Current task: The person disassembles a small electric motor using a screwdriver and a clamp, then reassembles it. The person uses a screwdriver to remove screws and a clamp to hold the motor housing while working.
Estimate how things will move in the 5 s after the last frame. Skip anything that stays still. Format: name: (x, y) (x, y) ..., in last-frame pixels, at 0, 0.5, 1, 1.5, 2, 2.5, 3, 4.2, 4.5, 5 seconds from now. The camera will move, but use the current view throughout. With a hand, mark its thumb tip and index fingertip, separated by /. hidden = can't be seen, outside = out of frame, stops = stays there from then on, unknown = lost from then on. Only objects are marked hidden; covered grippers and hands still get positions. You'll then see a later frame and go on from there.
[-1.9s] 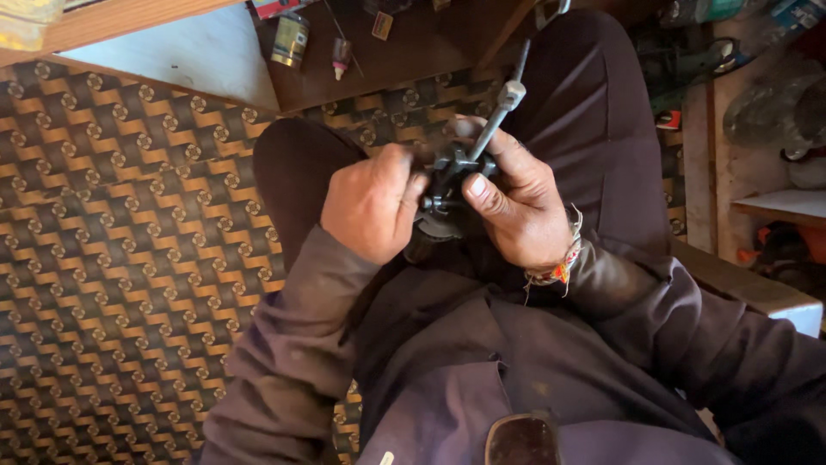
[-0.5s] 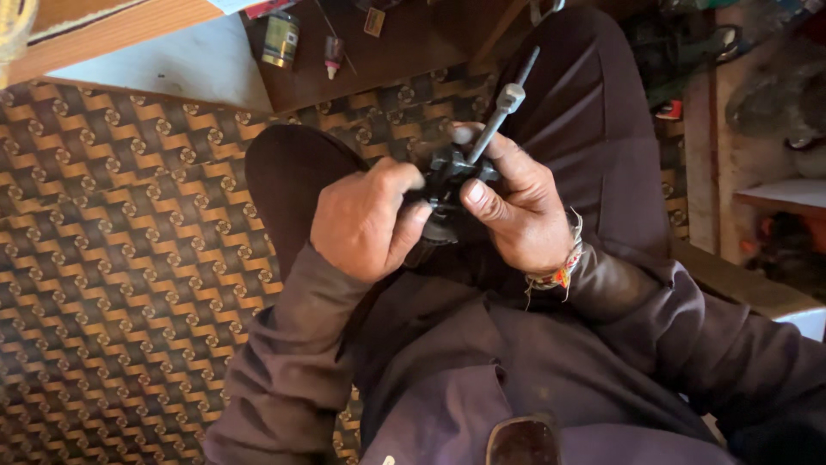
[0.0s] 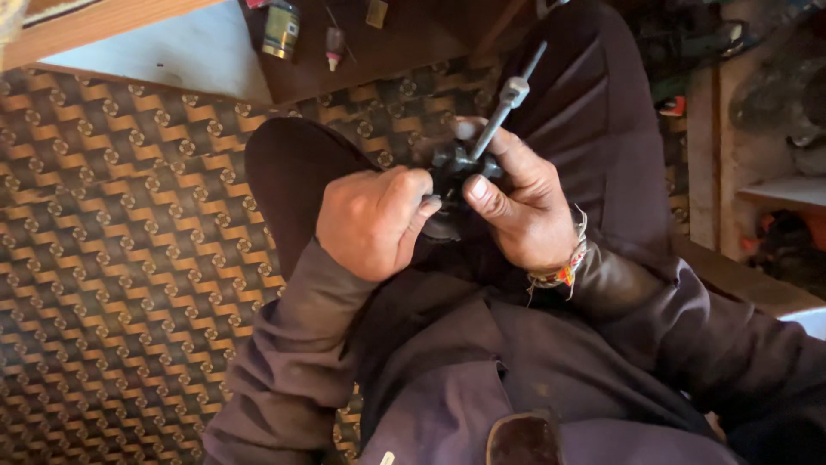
black bearing puller clamp with steel screw: (466, 164) (467, 172) (471, 154) (473, 153) (471, 209) (489, 203) (490, 222) (501, 223) (498, 227) (505, 214)
motor armature with grey fan: (438, 232) (430, 243) (433, 230) (461, 261) (464, 288) (472, 277) (473, 282) (476, 293) (477, 299) (482, 290)
left hand: (439, 202)/(425, 187) (448, 212)/(402, 203) (426, 188)/(436, 147) (410, 223)/(434, 173) (440, 219)/(476, 235) (504, 283)/(494, 274) (505, 301)/(505, 245) (465, 270)/(466, 262) (454, 276)/(459, 266) (454, 261)/(473, 229)
right hand: (469, 190)/(463, 131) (468, 196)/(458, 131) (464, 181)/(469, 114) (484, 205)/(460, 117) (475, 248)/(452, 192) (497, 226)/(468, 180) (486, 224)/(457, 207) (496, 218)/(467, 202) (507, 225)/(470, 217) (507, 185)/(476, 195)

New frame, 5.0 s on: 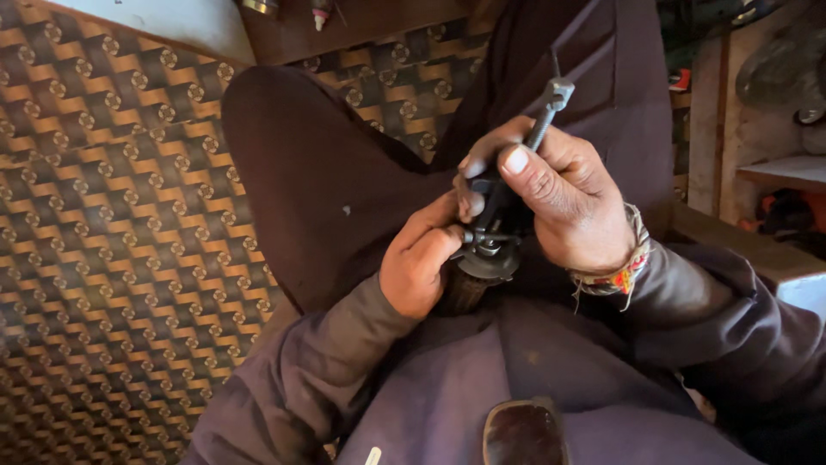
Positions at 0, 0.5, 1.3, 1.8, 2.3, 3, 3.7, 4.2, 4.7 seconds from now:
black bearing puller clamp with steel screw: (506, 191) (499, 181) (498, 188) (492, 187) (478, 188) (486, 174) (490, 188) (486, 178) (498, 170)
motor armature with grey fan: (478, 271) (470, 273) (474, 283) (467, 272) (461, 267) (466, 251) (469, 255) (457, 258) (463, 273)
left hand: (448, 241)/(469, 207) (451, 243)/(455, 231) (468, 266)/(497, 228) (447, 242)/(486, 208) (479, 269)/(488, 197) (505, 262)/(443, 160) (505, 268)/(449, 159) (486, 271)/(433, 163) (385, 273)/(316, 175)
right hand: (512, 157)/(476, 169) (542, 174)/(474, 132) (499, 206)/(494, 165) (495, 204)/(467, 166) (473, 209)/(457, 149) (469, 189)/(474, 142) (470, 217)/(459, 165) (472, 202)/(461, 158) (508, 180)/(480, 157)

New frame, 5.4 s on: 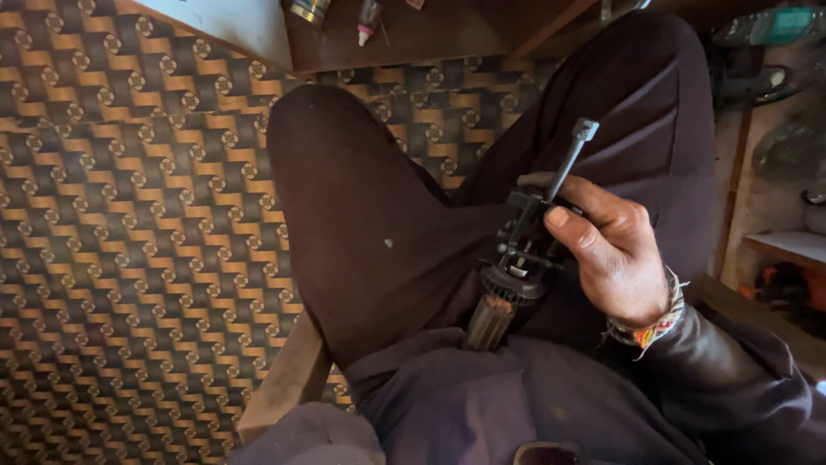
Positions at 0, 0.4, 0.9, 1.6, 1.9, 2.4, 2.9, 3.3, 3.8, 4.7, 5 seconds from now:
black bearing puller clamp with steel screw: (539, 208) (543, 209) (566, 209) hidden outside outside outside hidden hidden hidden hidden
motor armature with grey fan: (499, 304) (497, 301) (508, 285) (429, 325) (416, 303) (416, 262) (381, 279) (344, 251) (319, 222) (339, 209) (340, 156)
green-handled screwdriver with yellow sleeve: hidden hidden hidden hidden hidden outside outside (648, 255) (583, 293) (530, 298) (623, 257)
left hand: (447, 275)/(418, 191) (489, 262)/(473, 201) (542, 313)/(517, 248) (340, 241)/(440, 195) (347, 234)/(417, 170) (431, 274)/(416, 150) (393, 282)/(385, 165) (263, 239)/(362, 138) (215, 254)/(324, 133) (287, 181)/(325, 131) (378, 174)/(268, 69)
right hand: (556, 217)/(533, 187) (553, 216)/(530, 183) (580, 210)/(572, 182) unknown

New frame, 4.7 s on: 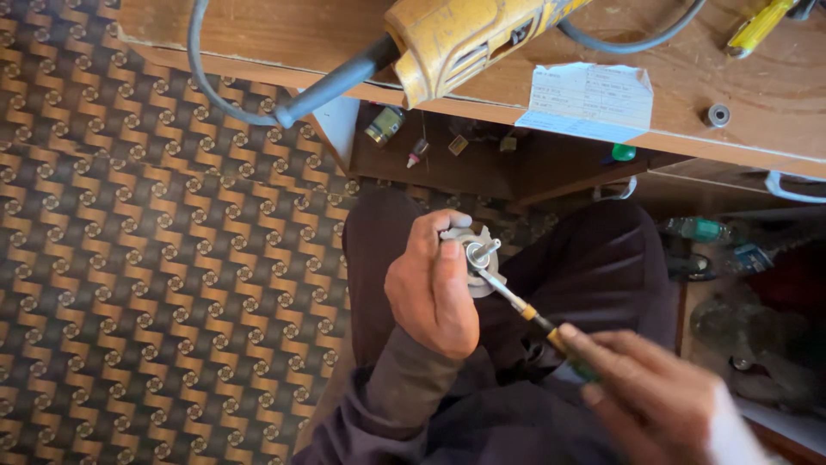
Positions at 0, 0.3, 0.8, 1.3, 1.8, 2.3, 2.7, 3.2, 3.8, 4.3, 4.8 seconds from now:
motor armature with grey fan: (471, 265) (466, 233) (468, 248) (465, 243) (464, 245) (491, 289) (504, 329) (504, 357) (512, 369) (522, 412) (536, 354)
green-handled screwdriver with yellow sleeve: (561, 344) (623, 321) (585, 352) (562, 332) (534, 335) (651, 323) (621, 340) (627, 355) (659, 343) (637, 371) (659, 311)
left hand: (449, 243)/(464, 218) (484, 248)/(439, 178) (480, 248)/(450, 203) (469, 254)/(444, 189) (460, 248)/(449, 195) (525, 338)/(501, 220) (535, 415)/(529, 278) (520, 400)/(532, 347) (525, 414)/(542, 360) outside/(543, 430) (569, 429)/(559, 344)
right hand: (586, 385)/(567, 325) (652, 370)/(633, 302) (620, 401)/(595, 334) (584, 382)/(568, 313) (544, 381)/(535, 319) (656, 378)/(654, 300) (664, 391)/(629, 326) (659, 388)/(625, 334) (682, 377)/(649, 322) (663, 402)/(641, 346) (664, 348)/(653, 302)

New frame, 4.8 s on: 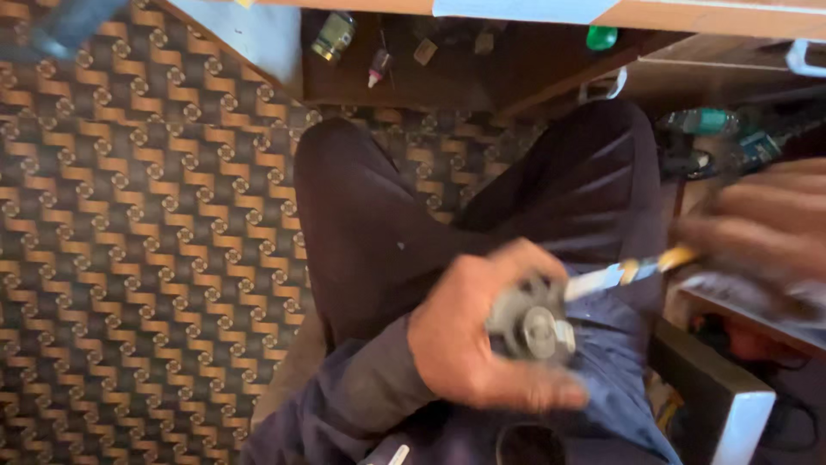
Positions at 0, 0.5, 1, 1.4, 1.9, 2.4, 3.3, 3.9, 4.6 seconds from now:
motor armature with grey fan: (529, 323) (467, 232) (461, 233) (494, 293) (498, 342) (506, 367) (485, 250) (464, 223) (496, 291)
green-handled screwdriver with yellow sleeve: (675, 258) (574, 293) (538, 306) (636, 291) (639, 314) (628, 332) (642, 291) (558, 292) (620, 286)
left hand: (566, 406)/(556, 309) (528, 247)/(454, 181) (509, 242)/(447, 181) (538, 368)/(512, 256) (526, 405)/(533, 334) (522, 420)/(539, 367) (542, 312)/(490, 214) (500, 230)/(459, 177) (535, 347)/(520, 258)
right hand: (680, 299)/(668, 248) (603, 342)/(575, 263) (540, 328)/(535, 274) (652, 323)/(627, 258) (666, 357)/(627, 300) (640, 347)/(622, 305) (648, 309)/(647, 278) (554, 311)/(561, 304) (638, 310)/(633, 267)

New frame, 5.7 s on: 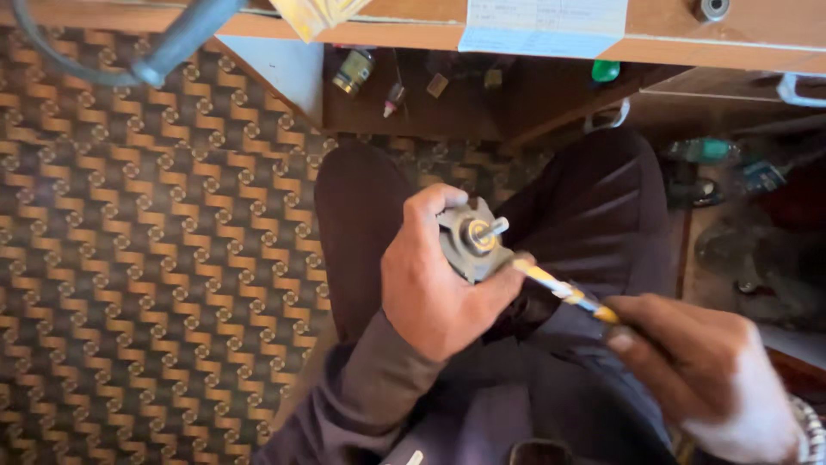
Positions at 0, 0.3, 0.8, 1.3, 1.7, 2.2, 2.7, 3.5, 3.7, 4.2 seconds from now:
motor armature with grey fan: (471, 240) (474, 242) (469, 235) (503, 300) (503, 329) (469, 242) (471, 242) (464, 243) (470, 256) (480, 276)
green-handled screwdriver with yellow sleeve: (605, 314) (572, 306) (562, 293) (618, 298) (615, 317) (638, 302) (555, 318) (579, 298) (585, 306) (584, 317)
left hand: (525, 258)/(459, 194) (519, 255)/(466, 199) (522, 251)/(459, 193) (550, 374)/(515, 264) (526, 366)/(527, 311) (520, 265)/(455, 197) (479, 245)/(463, 193) (508, 278)/(469, 206) (504, 296)/(483, 218) (506, 322)/(500, 243)
right hand: (615, 343)/(611, 304) (580, 331)/(578, 303) (568, 314)/(574, 312) (625, 326)/(619, 277) (628, 334)/(631, 298) (642, 334)/(633, 280) (575, 348)/(553, 306) (588, 334)/(573, 266) (600, 346)/(578, 273) (602, 355)/(580, 287)

